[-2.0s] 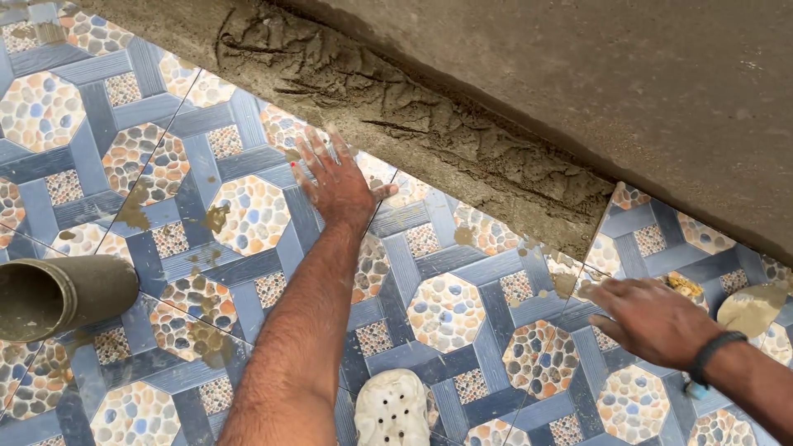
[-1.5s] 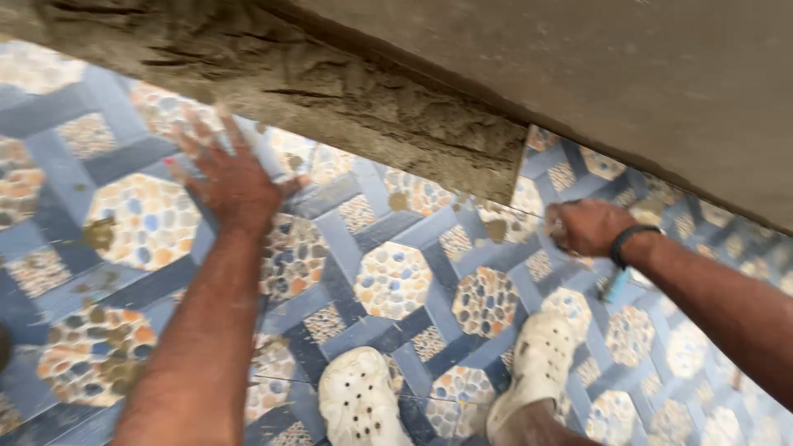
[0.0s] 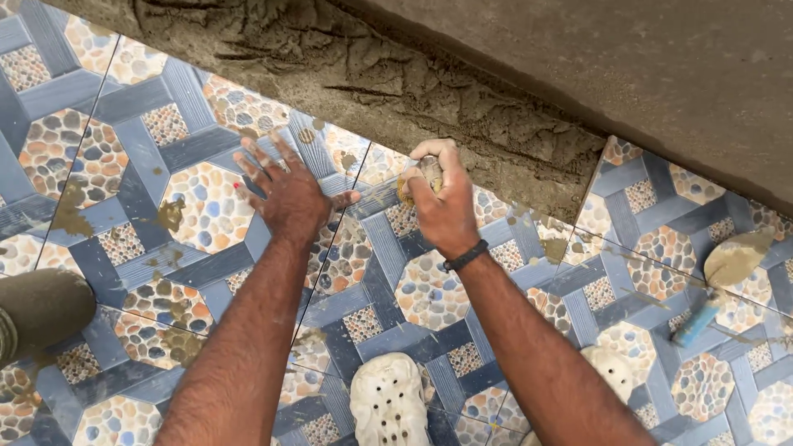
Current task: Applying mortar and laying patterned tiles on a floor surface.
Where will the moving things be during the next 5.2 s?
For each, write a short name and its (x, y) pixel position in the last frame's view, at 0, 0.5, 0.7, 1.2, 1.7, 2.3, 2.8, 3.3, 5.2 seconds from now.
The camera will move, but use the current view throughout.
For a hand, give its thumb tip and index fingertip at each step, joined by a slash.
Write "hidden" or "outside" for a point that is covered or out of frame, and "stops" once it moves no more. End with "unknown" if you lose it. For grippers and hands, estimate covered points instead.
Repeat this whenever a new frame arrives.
small hammer with yellow-wrapped handle: (419, 181) (404, 179) (401, 171) (388, 196) (376, 218) (361, 270) (351, 281) (371, 267) hidden
left hand: (357, 202)/(268, 140) (357, 203)/(271, 140) (359, 209)/(271, 147) (346, 215)/(254, 159) (333, 217)/(240, 161) (124, 169)/(34, 199) (95, 191)/(16, 222) outside (686, 343)/(678, 313)
right hand: (412, 176)/(412, 165) (397, 169)/(395, 156) (394, 163)/(393, 156) (386, 185)/(383, 174) (378, 198)/(375, 186) (362, 252)/(372, 235) (346, 274)/(357, 252) (363, 264)/(374, 247) (786, 429)/outside

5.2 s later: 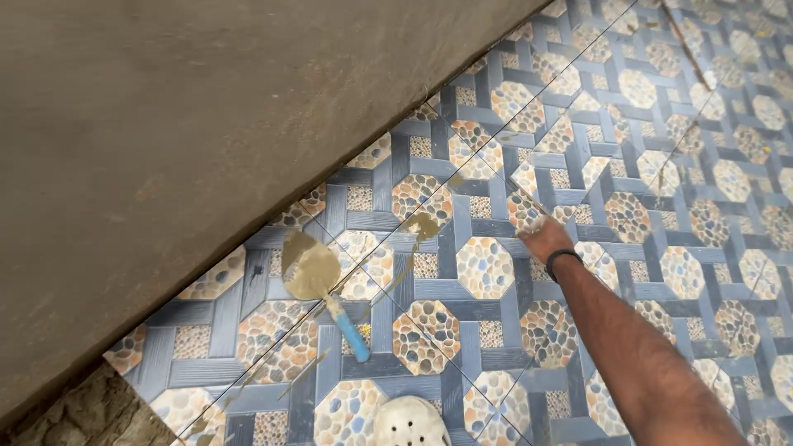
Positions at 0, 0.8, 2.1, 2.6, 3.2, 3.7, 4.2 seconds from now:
cut blue pebble-patterned tile: (560, 171) (636, 126) (319, 413) outside outside outside outside
left hand: (236, 413)/(238, 376) (609, 187)/(562, 152) outside outside outside outside outside
right hand: (517, 236)/(536, 231) (631, 211)/(657, 210) unknown

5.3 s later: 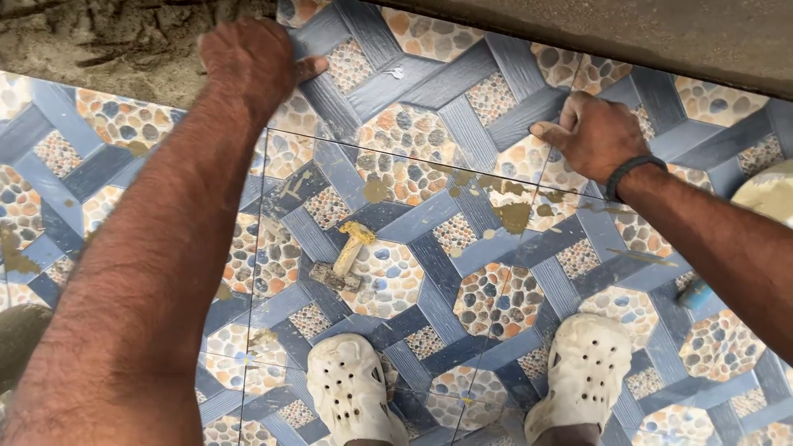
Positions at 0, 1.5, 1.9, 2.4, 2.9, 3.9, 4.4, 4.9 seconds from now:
cut blue pebble-patterned tile: (415, 89) (388, 114) stops
yellow cross tile spacer: hidden hidden hidden (458, 290) (336, 272) (235, 153) stops
right hand: (534, 135)/(570, 140) (704, 304)/(719, 293) (602, 324)/(606, 323) (474, 304)/(469, 291) (361, 272)/(359, 264) (324, 227)/(324, 212) (322, 230)/(325, 215) (316, 230)/(319, 214)

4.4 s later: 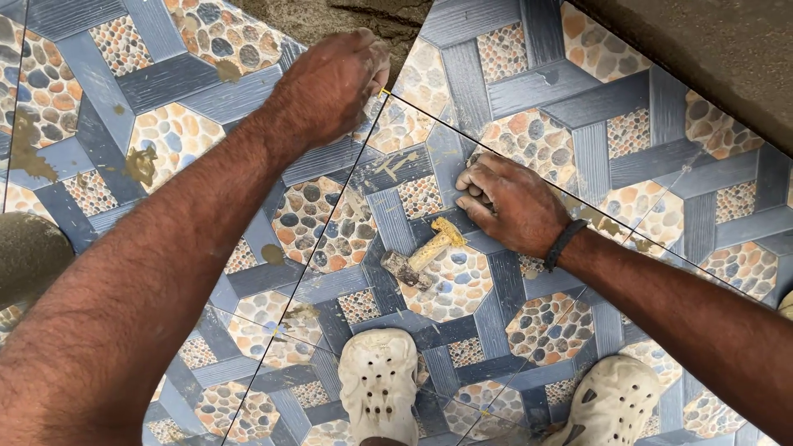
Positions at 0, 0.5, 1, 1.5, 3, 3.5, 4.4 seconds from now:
left hand: (365, 83)/(367, 87) (373, 81)/(373, 88) (374, 85)/(369, 85) (366, 84)/(374, 80) (375, 83)/(384, 85) (380, 88)/(379, 81) (374, 84)/(372, 88)
right hand: (462, 203)/(468, 190) (459, 202)/(465, 187) (454, 205)/(461, 189) (408, 298)/(393, 251) (406, 288)/(385, 247) (404, 283)/(382, 248) (419, 283)/(397, 248)

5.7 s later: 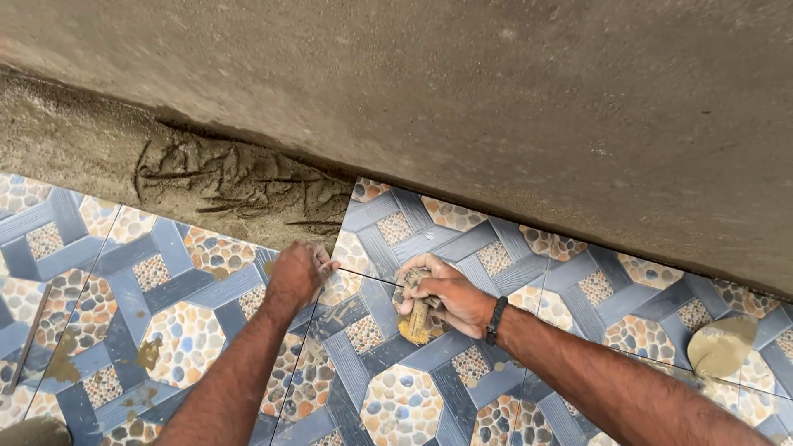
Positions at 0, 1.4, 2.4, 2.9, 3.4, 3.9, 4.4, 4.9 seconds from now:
small hammer with yellow-wrapped handle: (418, 307) (484, 212) (455, 209) (462, 171) (411, 186) (425, 174) (448, 184) (478, 179)
yellow cross tile spacer: (335, 268) (353, 234) stops
left hand: (340, 265)/(324, 272) (416, 291)/(389, 240) (415, 293)/(384, 244) (416, 294)/(381, 247) (417, 294)/(382, 246) (416, 293)/(384, 245) (418, 291)/(387, 243) (418, 292)/(391, 243)
right hand: (416, 288)/(402, 273) (495, 194)/(498, 182) (457, 198)/(454, 191) (461, 164)/(461, 151) (404, 175)/(402, 168) (413, 166)/(412, 159) (441, 172)/(442, 165) (468, 179)/(468, 173)

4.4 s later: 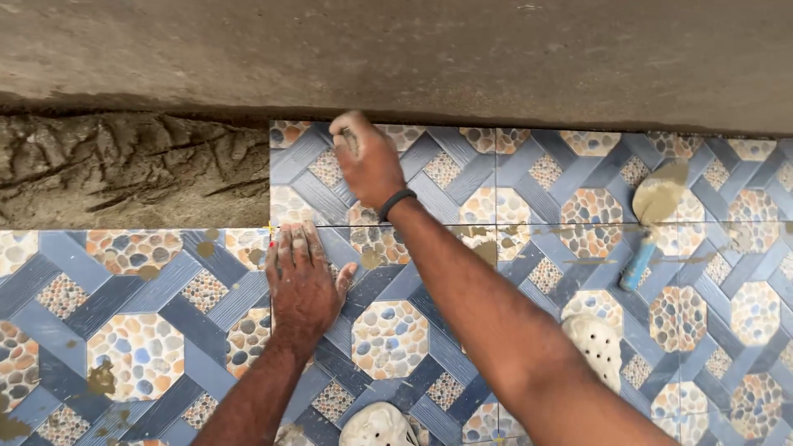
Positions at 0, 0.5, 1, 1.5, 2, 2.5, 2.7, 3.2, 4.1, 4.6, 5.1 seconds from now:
small hammer with yellow-wrapped handle: (349, 146) (381, 132) (415, 174) (388, 175) (324, 195) (224, 209) (224, 185) (279, 145) (383, 115) (382, 148) (371, 167)
left hand: (353, 266)/(305, 226) (353, 267)/(309, 226) (355, 265)/(309, 227) (350, 266)/(305, 228) (344, 269)/(297, 233) (347, 286)/(302, 242) (348, 295)/(308, 245) (343, 272)/(306, 227) (343, 249)/(306, 209) (348, 251)/(311, 210) (335, 251)/(296, 214)
right hand: (334, 135)/(333, 126) (365, 135)/(364, 128) (406, 166)/(403, 161) (378, 180)/(375, 170) (310, 174)/(304, 165) (204, 202)/(198, 198) (210, 182)/(201, 175) (273, 110)/(270, 102) (373, 102)/(372, 93) (369, 141)/(368, 134) (361, 161)/(360, 153)

